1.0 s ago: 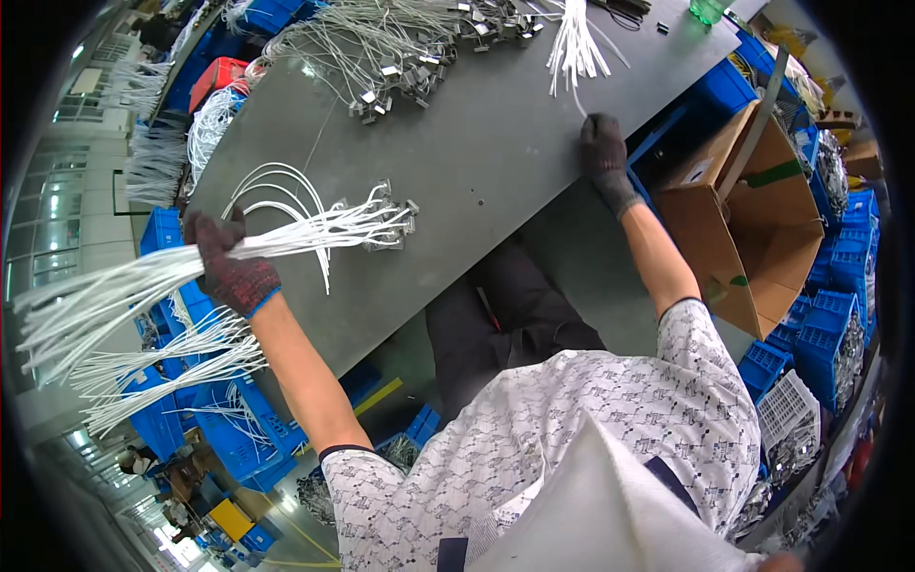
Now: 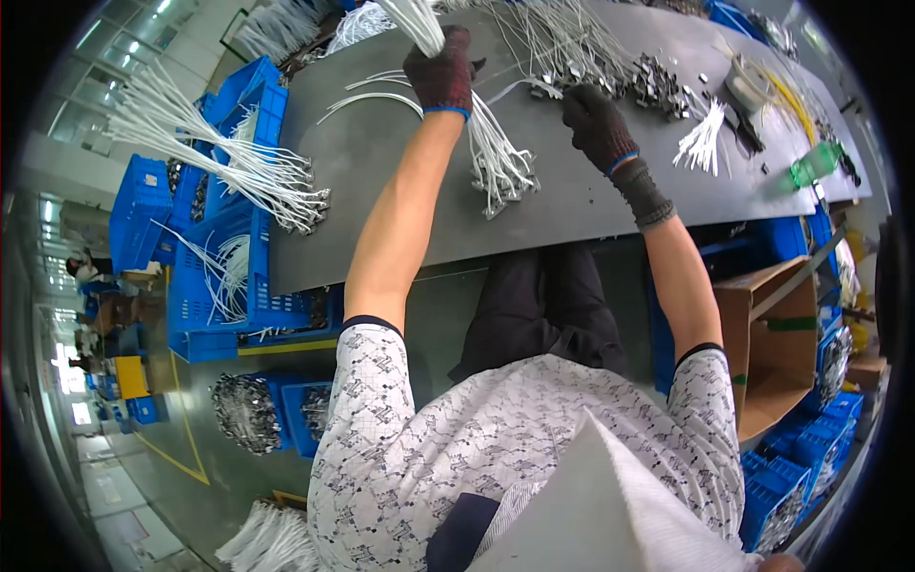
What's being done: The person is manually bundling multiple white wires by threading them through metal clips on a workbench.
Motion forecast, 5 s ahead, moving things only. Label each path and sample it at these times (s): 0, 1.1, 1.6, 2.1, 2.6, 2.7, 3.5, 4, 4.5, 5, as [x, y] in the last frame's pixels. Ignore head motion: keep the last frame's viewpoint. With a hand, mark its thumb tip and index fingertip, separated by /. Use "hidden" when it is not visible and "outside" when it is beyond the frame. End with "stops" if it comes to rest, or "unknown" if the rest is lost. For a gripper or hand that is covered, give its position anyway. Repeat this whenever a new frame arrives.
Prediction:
bundle of white wires with metal clips: [448, 71] [468, 82] [488, 92] [497, 92] [497, 88] [499, 86] [492, 94] [487, 93] [486, 88] [496, 92]
white twist tie: [508, 90] [481, 112] [512, 119] [513, 108] [505, 116] [506, 116] [500, 122] [504, 110] [499, 126] [504, 121]
left hand: [468, 35]/[465, 37] [499, 75]/[487, 103] [473, 122]/[474, 118] [491, 76]/[503, 80] [506, 80]/[519, 79] [508, 80]/[519, 77] [500, 104]/[502, 92] [478, 96]/[490, 94] [501, 92]/[508, 90] [499, 97]/[500, 96]
right hand: [568, 103]/[566, 105] [495, 133]/[490, 127] [543, 128]/[529, 140] [550, 105]/[546, 105] [534, 95]/[528, 106] [533, 97]/[530, 102] [516, 109]/[501, 113] [532, 108]/[528, 105] [524, 101]/[516, 99] [523, 103]/[517, 98]

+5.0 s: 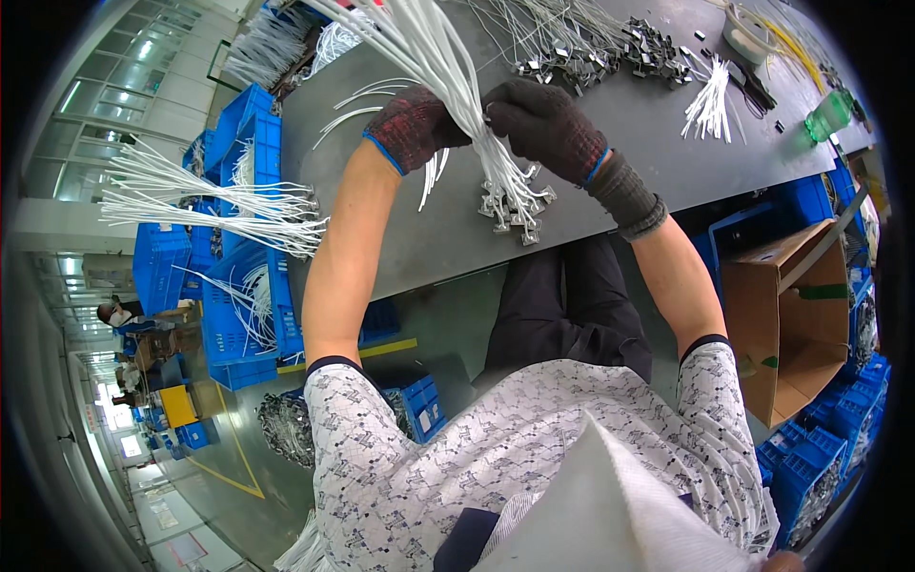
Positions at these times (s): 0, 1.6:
bundle of white wires with metal clips: [465, 106] [420, 125]
left hand: [471, 109]/[474, 105] [442, 96]/[448, 98]
right hand: [492, 117]/[487, 110] [622, 181]/[620, 171]

